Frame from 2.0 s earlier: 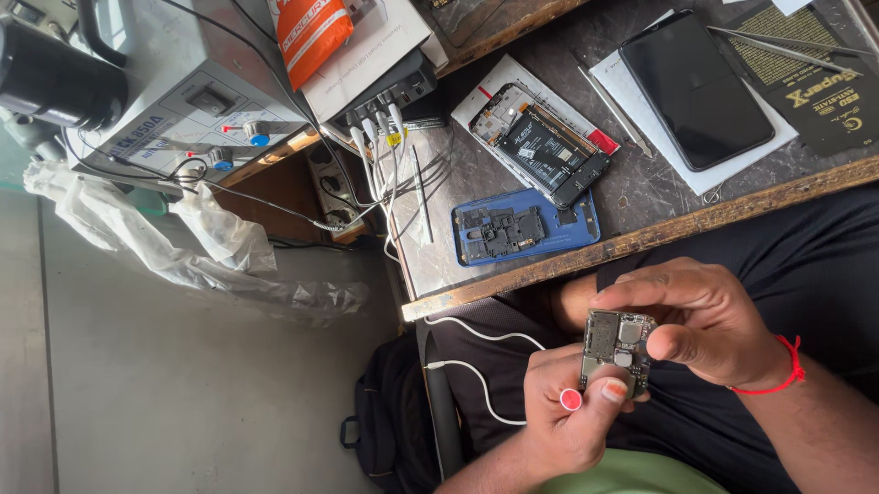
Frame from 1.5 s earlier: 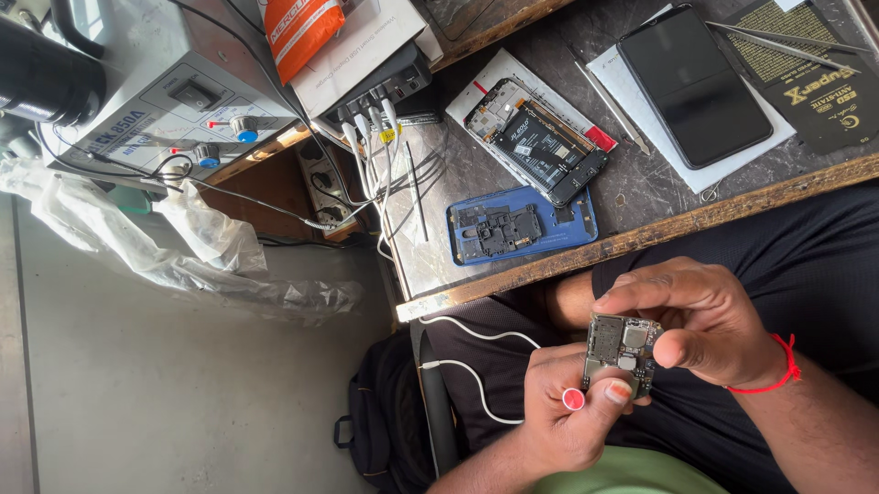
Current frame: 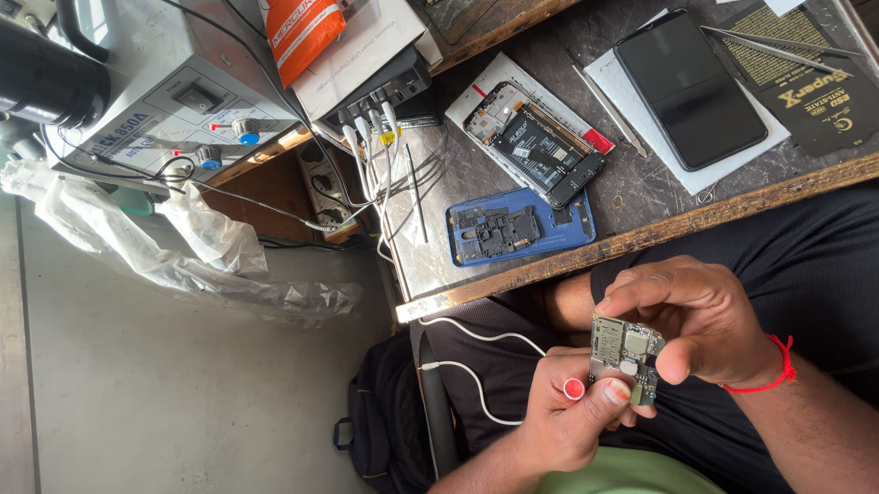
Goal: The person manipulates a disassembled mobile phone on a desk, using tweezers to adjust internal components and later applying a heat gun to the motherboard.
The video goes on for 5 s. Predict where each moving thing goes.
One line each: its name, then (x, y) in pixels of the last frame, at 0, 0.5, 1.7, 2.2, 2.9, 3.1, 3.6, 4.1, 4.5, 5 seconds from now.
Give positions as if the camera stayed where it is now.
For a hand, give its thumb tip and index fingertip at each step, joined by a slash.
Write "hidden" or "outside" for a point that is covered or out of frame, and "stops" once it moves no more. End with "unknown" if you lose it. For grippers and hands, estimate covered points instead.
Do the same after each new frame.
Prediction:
phone motherboard: (625, 360) (626, 360) (628, 361) (672, 328) (687, 246) (679, 243) (684, 230) (702, 231) (704, 235) (746, 213)
red precision screwdriver: (573, 390) (577, 398) (580, 402) (566, 390) (471, 158) (465, 156) (483, 163) stops
left hand: (622, 385)/(637, 408) (628, 391)/(636, 401) (631, 395)/(637, 404) (611, 367)/(623, 360) (468, 200)/(476, 176) (464, 189)/(474, 166) outside outside outside outside
right hand: (683, 374)/(608, 308) (681, 363)/(611, 313) (681, 365)/(611, 316) (732, 318)/(653, 264) (728, 200)/(664, 203) (719, 192)/(656, 195) (727, 178)/(654, 179) (744, 178)/(670, 187) (740, 185)/(671, 184) (805, 163)/(726, 157)

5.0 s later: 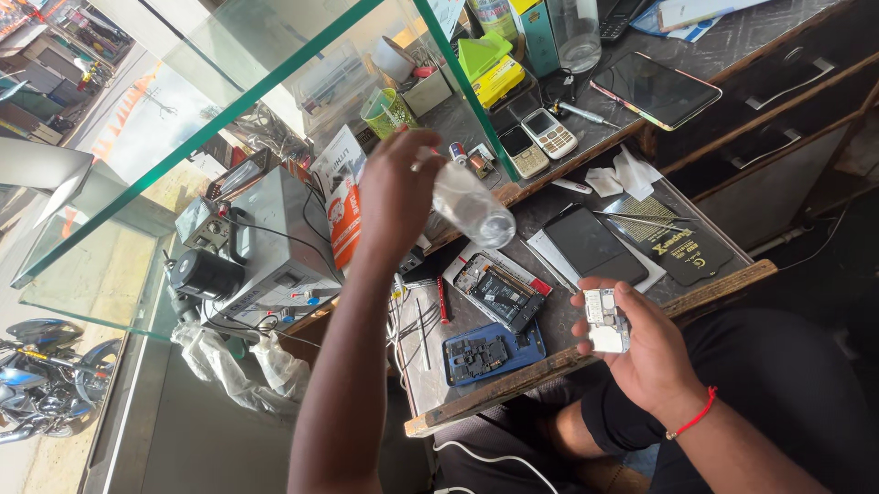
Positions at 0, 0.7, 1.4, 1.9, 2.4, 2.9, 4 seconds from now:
phone motherboard: (606, 320) hidden hidden hidden (642, 186) (683, 196) (535, 156)
clear spray bottle: (470, 203) (502, 217) (500, 227) (504, 243) (524, 236) (519, 228) (517, 226)
white toothbrush: (577, 187) (576, 183) (577, 181) (592, 189) (599, 188) (618, 191) (484, 195)
left hand: (437, 158)/(433, 140) (488, 198)/(477, 157) (486, 198)/(502, 161) (494, 197)/(518, 173) (532, 153)/(530, 157) (512, 190)/(498, 162) (487, 190)/(485, 168)
right hand: (625, 286)/(587, 286) (575, 191)/(577, 174) (591, 188)/(595, 185) (617, 195)/(617, 183) (633, 197)/(637, 186) (664, 200)/(666, 188) (506, 161)/(519, 164)

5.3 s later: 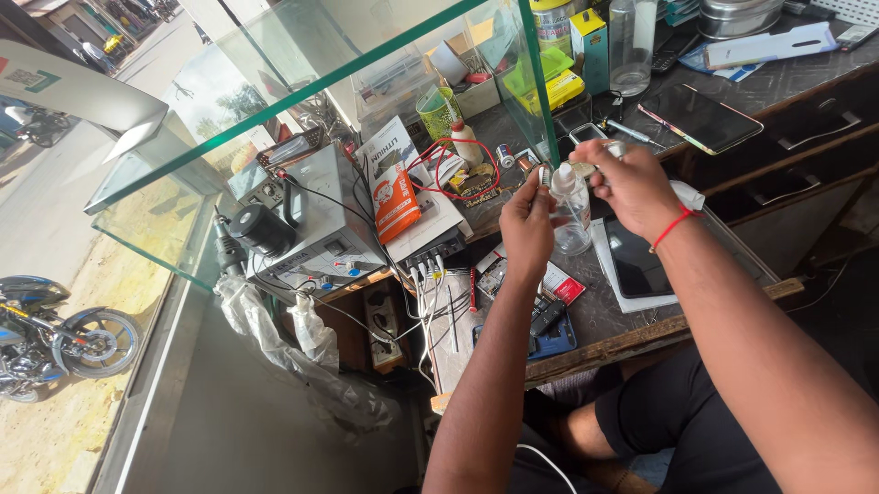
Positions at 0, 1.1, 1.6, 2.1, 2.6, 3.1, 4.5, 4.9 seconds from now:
phone motherboard: (588, 166) (606, 391) (615, 387) (614, 388) (624, 389) (619, 381) (630, 375) (629, 376)
white toothbrush: (538, 192) (555, 397) (556, 387) (568, 394) (558, 394) (571, 392) (562, 378) (539, 372)
left hand: (545, 185)/(544, 163) (578, 390)/(588, 364) (600, 400)/(589, 361) (601, 397)/(614, 373) (597, 385)/(599, 387) (615, 390)/(609, 379) (607, 380)/(610, 363) (550, 385)/(529, 343)
right hand: (592, 144)/(578, 155) (594, 400)/(574, 381) (599, 400)/(579, 375) (616, 408)/(586, 378) (605, 400)/(583, 374) (614, 399)/(588, 373) (615, 387)/(594, 365) (618, 384)/(595, 358)

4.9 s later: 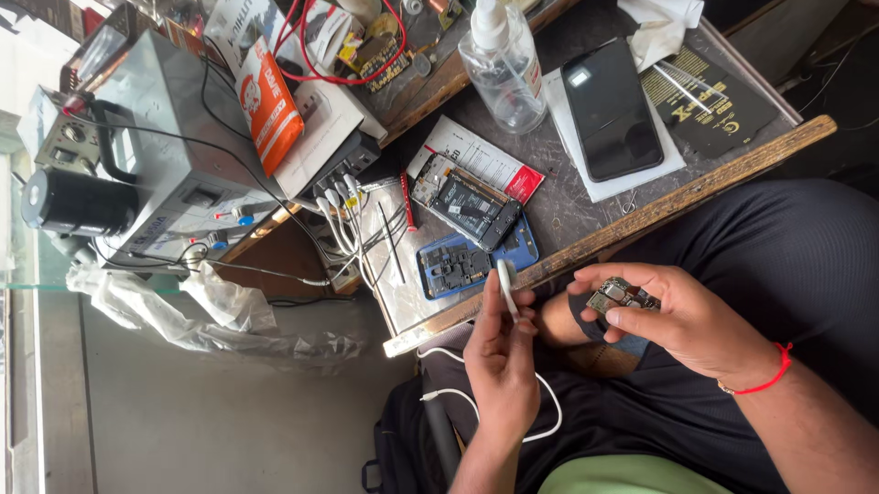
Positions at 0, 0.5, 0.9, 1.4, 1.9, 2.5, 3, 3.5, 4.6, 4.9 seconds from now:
white toothbrush: (514, 310) (573, 342) (556, 316) (574, 325) (580, 329) (578, 325) (560, 314) (578, 325) (559, 323) (569, 326)
left hand: (528, 322)/(496, 278) (574, 355)/(589, 318) (554, 322)/(560, 272) (577, 340)/(591, 287) (587, 338)/(602, 287) (582, 338)/(603, 286) (560, 319)/(574, 268) (584, 333)/(602, 287) (560, 327)/(579, 280) (571, 334)/(586, 284)
right hand: (609, 313)/(578, 281) (603, 311)/(584, 275) (608, 307)/(587, 278) (609, 303)/(585, 273) (610, 305)/(582, 275) (608, 300)/(588, 277) stops

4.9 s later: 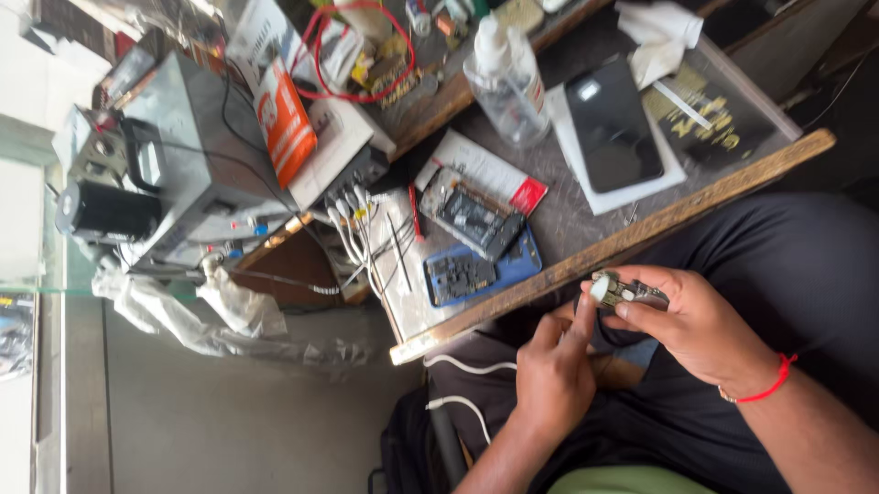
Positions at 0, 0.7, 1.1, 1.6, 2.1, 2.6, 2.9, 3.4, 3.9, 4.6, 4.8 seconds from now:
phone motherboard: (630, 294) (632, 289) (630, 289) (633, 289) (629, 287) (627, 288) (630, 289) (629, 289) (616, 315) (623, 326) (625, 327)
white toothbrush: (573, 331) (583, 337) (570, 330) (570, 329) (578, 334) (564, 324) (566, 329) (565, 320) (531, 303) (552, 340) (552, 340)
left hand: (575, 339)/(591, 289) (587, 347)/(610, 296) (579, 346)/(587, 291) (574, 338)/(590, 282) (578, 349)/(602, 294) (569, 336)/(581, 282) (568, 345)/(583, 288) (566, 338)/(578, 284) (536, 308)/(523, 269) (582, 334)/(585, 350) (581, 337)/(586, 352)
right hand: (620, 305)/(596, 279) (617, 301)/(594, 277) (617, 306)/(596, 280) (618, 303)/(597, 277) (617, 302)/(595, 279) (618, 300)/(598, 274) (621, 303)/(598, 277) (622, 305)/(603, 275) (612, 329)/(585, 307) (624, 344)/(609, 310) (626, 347)/(608, 311)

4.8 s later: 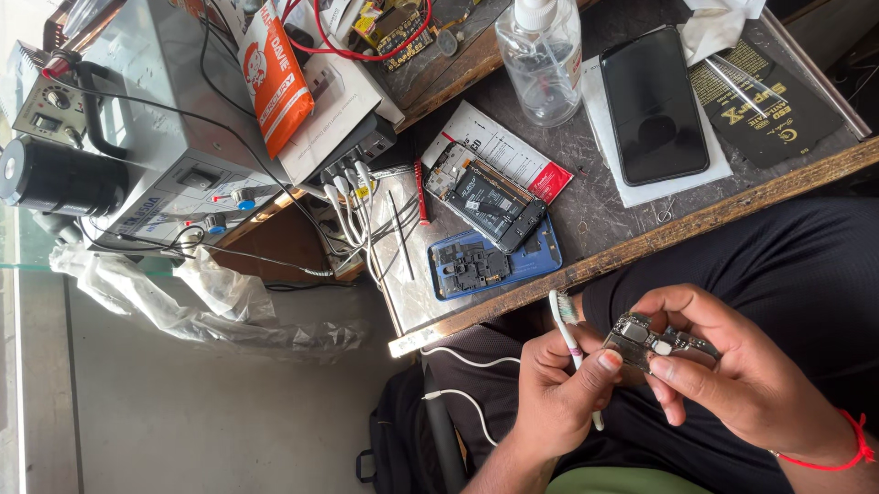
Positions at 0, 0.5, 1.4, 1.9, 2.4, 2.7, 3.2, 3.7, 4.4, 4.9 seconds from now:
phone motherboard: (659, 344) (657, 339) (650, 339) (650, 338) (652, 328) (676, 299) (670, 311) (669, 306) (665, 302) (654, 311)
white toothbrush: (575, 354) (576, 350) (574, 345) (572, 344) (575, 342) (592, 340) (594, 334) (593, 331) (592, 334) (568, 336)
left hand: (611, 355)/(613, 369) (606, 345)/(607, 362) (602, 338)/(600, 354) (603, 337)/(602, 355) (609, 335)/(610, 353) (592, 346)/(579, 293) (597, 339)/(615, 284) (589, 333)/(614, 277) (587, 341)/(610, 281) (599, 325)/(603, 330)
right hand: (658, 366)/(638, 322) (656, 355)/(637, 308) (654, 344)/(632, 305) (652, 345)/(633, 305) (655, 349)/(638, 300) (669, 305)/(646, 264) (654, 317)/(631, 277) (660, 315)/(631, 277) (658, 312)/(629, 274) (652, 316)/(626, 277)

